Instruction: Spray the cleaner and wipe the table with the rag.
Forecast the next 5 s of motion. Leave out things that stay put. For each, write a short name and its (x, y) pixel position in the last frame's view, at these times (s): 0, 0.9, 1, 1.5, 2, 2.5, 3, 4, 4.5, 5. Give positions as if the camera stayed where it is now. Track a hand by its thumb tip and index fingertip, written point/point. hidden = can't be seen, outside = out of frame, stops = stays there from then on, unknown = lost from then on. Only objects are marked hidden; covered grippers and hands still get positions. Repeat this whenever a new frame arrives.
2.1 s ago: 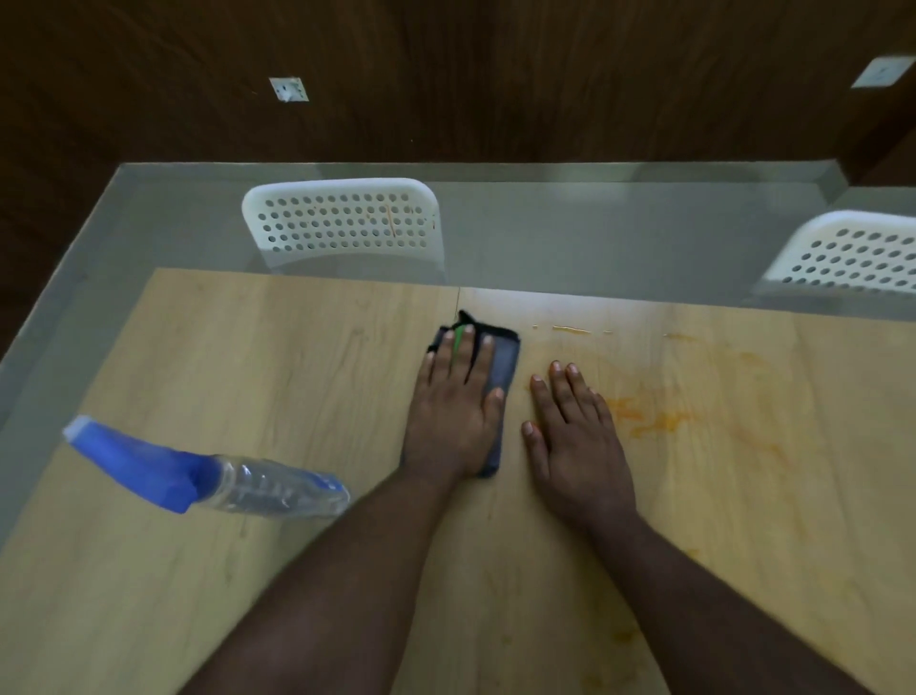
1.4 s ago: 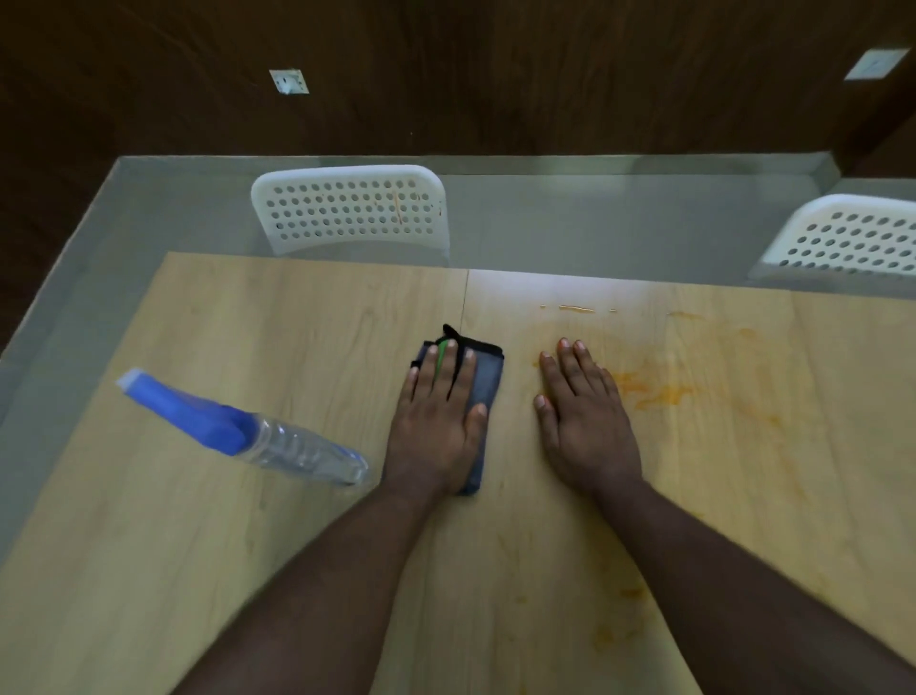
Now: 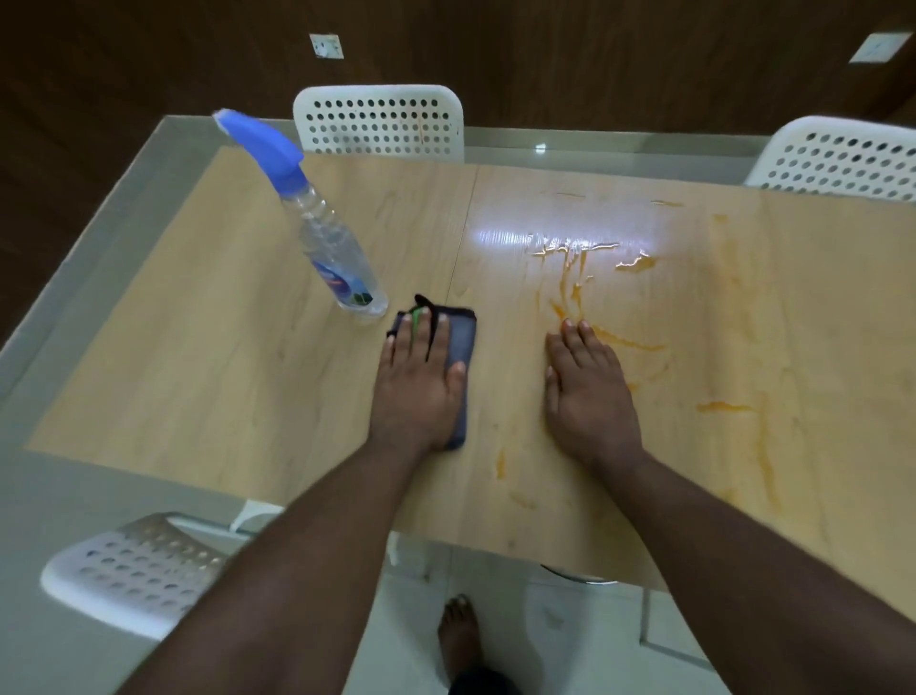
grey and green rag: (426, 375) (460, 493) (434, 503) (476, 418) (458, 329) (486, 207) (493, 211) (532, 239) (516, 228) (486, 262)
left hand: (455, 362)/(435, 317) (487, 481)/(469, 420) (461, 494)/(446, 434) (508, 406)/(486, 354) (485, 314)/(464, 274) (510, 192)/(490, 164) (517, 198)/(504, 168) (560, 229)/(546, 191) (544, 216)/(526, 185) (511, 248)/(494, 214)
right hand: (553, 365)/(557, 329) (556, 373)/(558, 338) (554, 373)/(557, 336) (553, 369)/(557, 331) (561, 339)/(566, 306) (595, 258)/(601, 231) stops

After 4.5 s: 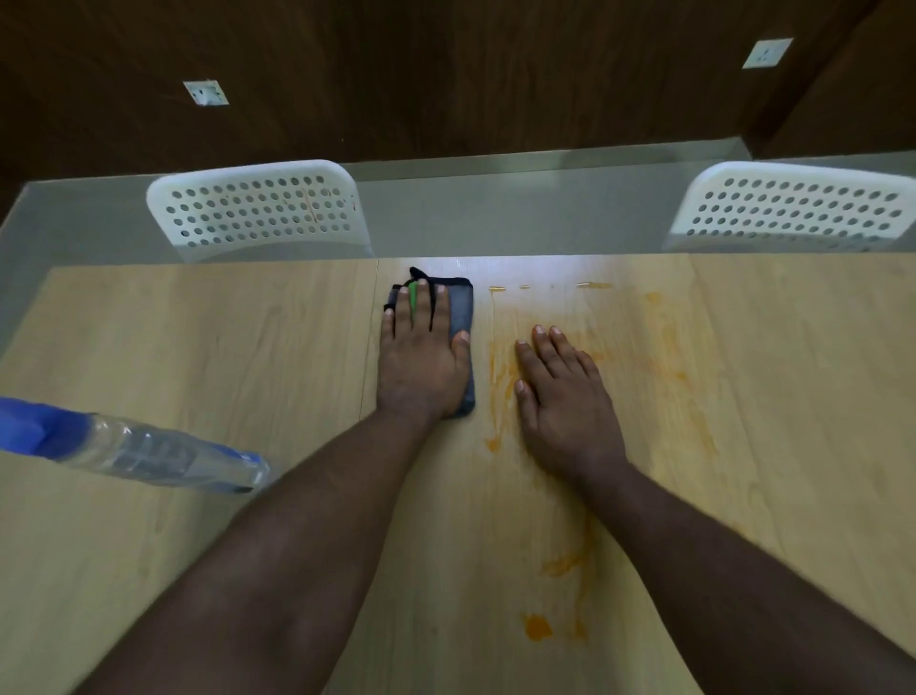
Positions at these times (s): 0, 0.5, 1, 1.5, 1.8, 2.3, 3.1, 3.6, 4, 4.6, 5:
grey and green rag: (428, 345) (397, 396) (411, 586) (461, 681) (393, 661) outside outside outside outside outside outside
left hand: (457, 331)/(433, 289) (423, 380)/(399, 333) (446, 573)/(426, 499) (503, 667)/(478, 585) (431, 646)/(404, 565) outside (493, 609)/(505, 533) (508, 617)/(511, 534) (509, 619)/(508, 537) (509, 614)/(507, 532) (511, 619)/(524, 540)
right hand: (523, 379)/(527, 335) (524, 381)/(528, 338) (539, 459)/(536, 414) (583, 578)/(576, 521) (585, 580)/(577, 516) (585, 585)/(577, 525) outside/(508, 679) outside outside outside outside

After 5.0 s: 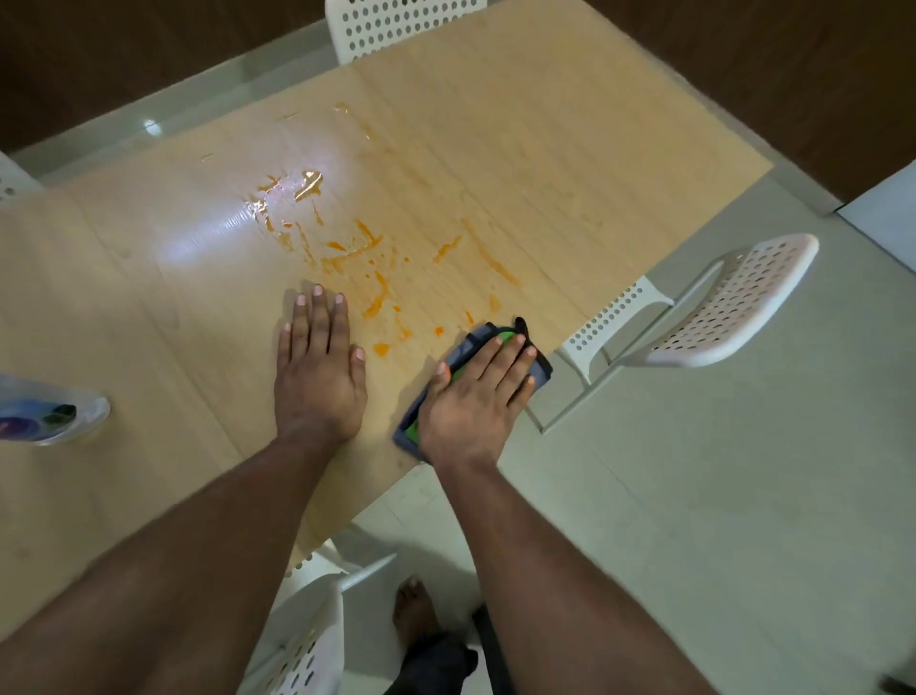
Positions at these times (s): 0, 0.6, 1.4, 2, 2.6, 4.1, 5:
grey and green rag: (474, 396) (546, 345) (535, 266) (511, 242) (470, 191) (378, 97) (395, 128)
left hand: (352, 348)/(329, 297) (446, 268)/(412, 230) (439, 263)/(400, 229) (394, 206)/(357, 167) (363, 165)/(325, 139) (330, 143)/(284, 121) (328, 147)/(285, 123)
right hand: (449, 368)/(507, 347) (520, 332)/(545, 293) (503, 257)/(495, 217) (482, 233)/(467, 195) (443, 182)/(427, 150) (343, 83)/(334, 57) (367, 128)/(345, 100)

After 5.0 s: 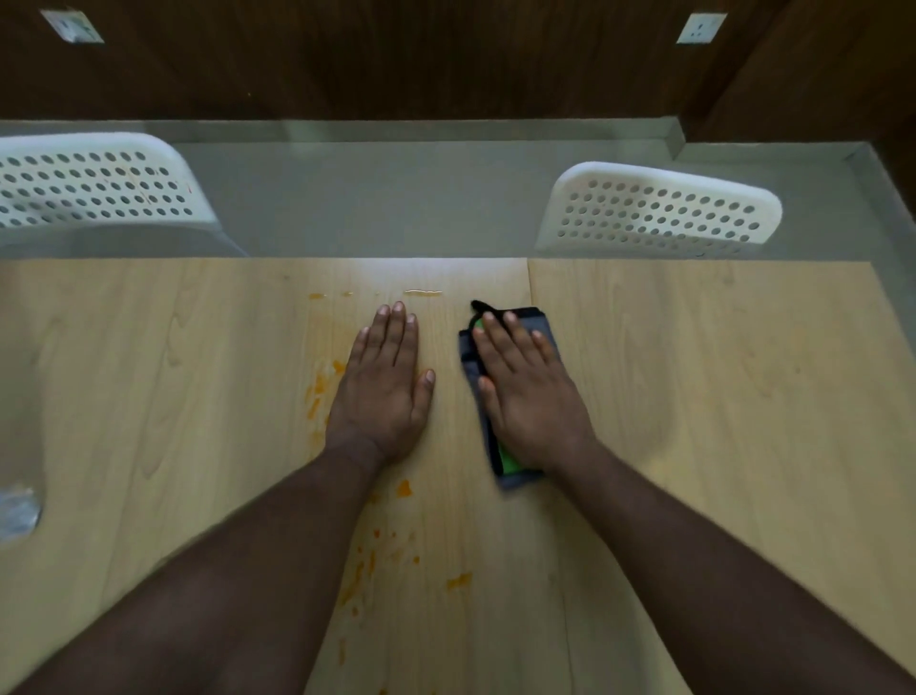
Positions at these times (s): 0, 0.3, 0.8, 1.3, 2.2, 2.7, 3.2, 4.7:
grey and green rag: (515, 393) (510, 335) (518, 406) (536, 537) outside (446, 623) (445, 479) (448, 395)
left hand: (427, 369)/(406, 314) (423, 366)/(404, 313) (421, 369)/(405, 318) (387, 459)/(372, 397) (362, 497)/(348, 430) (361, 489)/(346, 427) (362, 409)/(349, 352) (342, 351)/(329, 300)
right hand: (481, 378)/(484, 326) (474, 311)/(487, 270) (482, 382)/(495, 335) (500, 508)/(512, 447) outside/(435, 626) (402, 600)/(418, 528) (403, 453)/(425, 397) (415, 376)/(419, 327)

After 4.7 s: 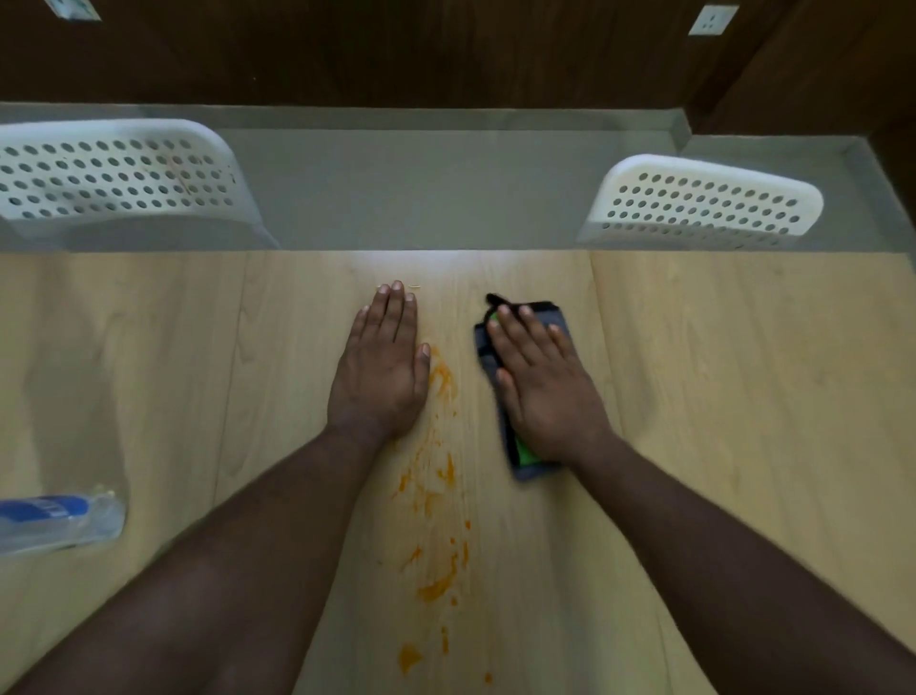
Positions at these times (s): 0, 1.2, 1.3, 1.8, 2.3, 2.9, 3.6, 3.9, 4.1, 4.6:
grey and green rag: (531, 387) (496, 579) (532, 589) outside outside (434, 564) (424, 459) (463, 348) (410, 377) (413, 314)
left hand: (422, 344)/(403, 294) (393, 464)/(381, 402) (384, 506)/(374, 437) (365, 570)/(354, 496) (359, 570)/(353, 498) (354, 466)/(344, 406) (342, 383)/(331, 328) (344, 382)/(329, 326) (342, 381)/(323, 326) (335, 378)/(321, 323)
right hand: (499, 369)/(497, 320) (461, 558)/(462, 491) (498, 567)/(499, 498) outside/(458, 639) outside/(406, 636) (391, 544)/(405, 477) (389, 441)/(393, 383) (428, 321)/(446, 279) (376, 359)/(384, 309) (375, 292)/(388, 251)

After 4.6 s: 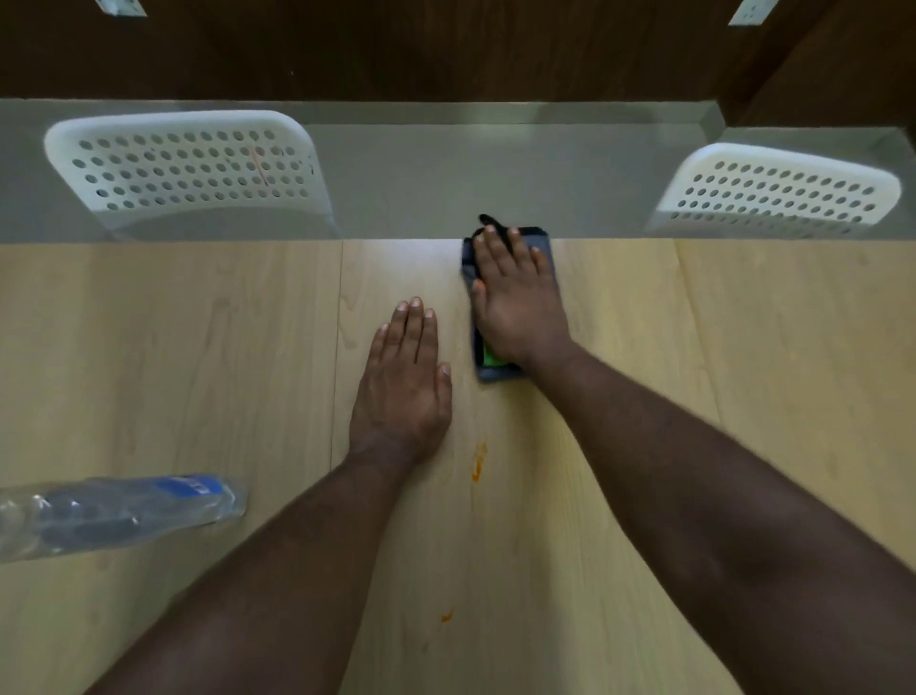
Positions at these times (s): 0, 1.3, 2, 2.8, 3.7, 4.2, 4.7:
grey and green rag: (511, 301) (511, 583) outside outside outside outside (367, 627)
left hand: (443, 363)/(425, 309) (423, 570)/(403, 495) (414, 590)/(398, 517) (426, 628)/(403, 547) outside/(414, 671) outside/(385, 684) (419, 608)/(380, 534)
right hand: (477, 279)/(484, 239) (475, 565)/(480, 493) outside/(458, 635) (519, 670)/(522, 589) (516, 643)/(513, 574) (501, 656)/(498, 583) (461, 553)/(462, 486)

